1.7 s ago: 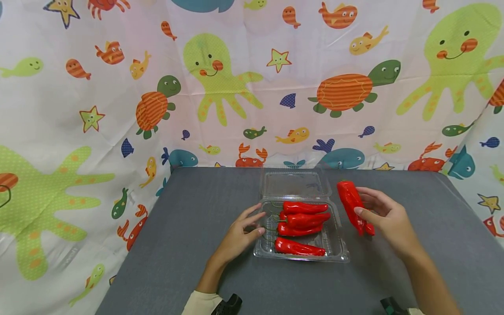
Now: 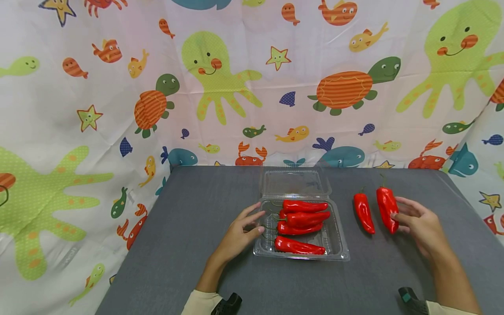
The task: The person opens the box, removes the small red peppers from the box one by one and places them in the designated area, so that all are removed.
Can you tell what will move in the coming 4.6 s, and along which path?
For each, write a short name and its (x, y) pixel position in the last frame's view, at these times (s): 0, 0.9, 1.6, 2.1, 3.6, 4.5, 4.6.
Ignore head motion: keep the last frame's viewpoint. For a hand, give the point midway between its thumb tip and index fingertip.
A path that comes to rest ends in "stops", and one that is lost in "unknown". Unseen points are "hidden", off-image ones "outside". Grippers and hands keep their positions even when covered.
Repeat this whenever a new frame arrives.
right hand: (389, 202) (389, 208) (393, 208) (397, 207) (364, 193) (331, 207) (328, 209)

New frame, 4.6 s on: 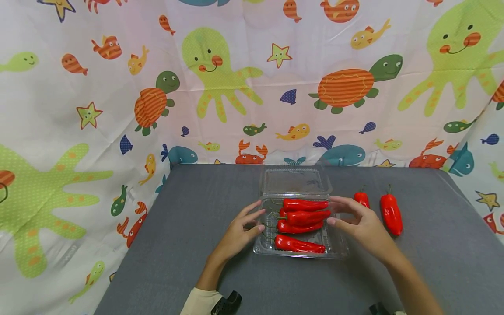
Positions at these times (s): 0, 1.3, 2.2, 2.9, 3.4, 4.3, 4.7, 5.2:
right hand: (329, 208) (303, 229) (298, 234) (296, 237) (298, 241) (300, 238) (300, 236) (302, 234)

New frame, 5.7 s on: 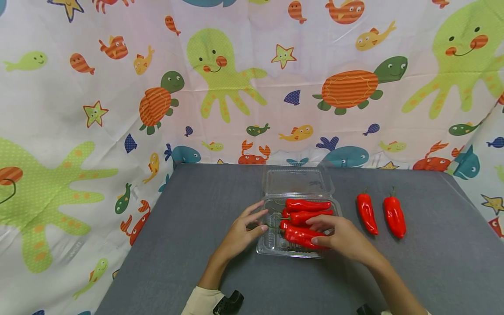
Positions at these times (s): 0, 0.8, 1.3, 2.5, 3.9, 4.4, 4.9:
small red pepper: (306, 238) (326, 219) (348, 206) (396, 197) (416, 214) stops
right hand: (309, 231) (329, 212) (353, 199) (400, 192) (424, 212) stops

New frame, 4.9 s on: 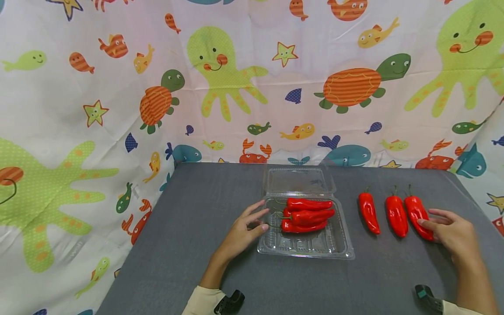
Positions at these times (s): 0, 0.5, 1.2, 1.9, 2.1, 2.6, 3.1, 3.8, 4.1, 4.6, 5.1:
small red pepper: (310, 217) (310, 217) (310, 217) (310, 217) (310, 217) (310, 217) (310, 217) (310, 217) (310, 217) (306, 224) (304, 228)
right hand: (426, 214) (428, 212) (421, 193) (380, 189) (369, 191) (340, 199) (323, 206) (313, 211) (311, 213) (309, 217) (305, 220)

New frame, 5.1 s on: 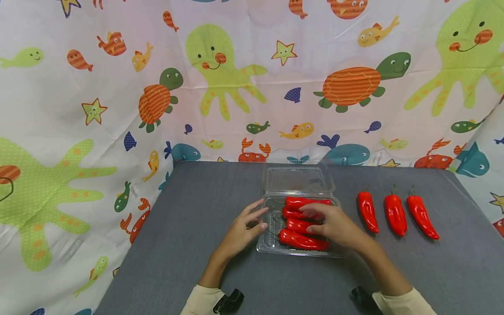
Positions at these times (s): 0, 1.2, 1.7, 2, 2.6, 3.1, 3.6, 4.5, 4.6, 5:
small red pepper: (303, 227) (303, 228) (303, 228) (303, 228) (306, 223) (318, 212) (336, 203) (379, 191) (383, 190) (407, 190)
right hand: (304, 219) (303, 226) (303, 227) (303, 228) (308, 221) (320, 211) (339, 201) (382, 187) (386, 186) (407, 184)

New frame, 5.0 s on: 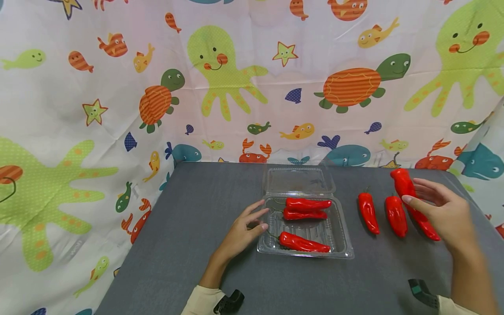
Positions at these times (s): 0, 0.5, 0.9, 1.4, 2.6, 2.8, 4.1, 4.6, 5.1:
small red pepper: (407, 191) (433, 196) (448, 204) (450, 214) (443, 218) (443, 218) hidden (451, 228) (451, 228)
right hand: (407, 185) (433, 189) (452, 198) (453, 209) (449, 215) (449, 215) (417, 182) (391, 184) (358, 190)

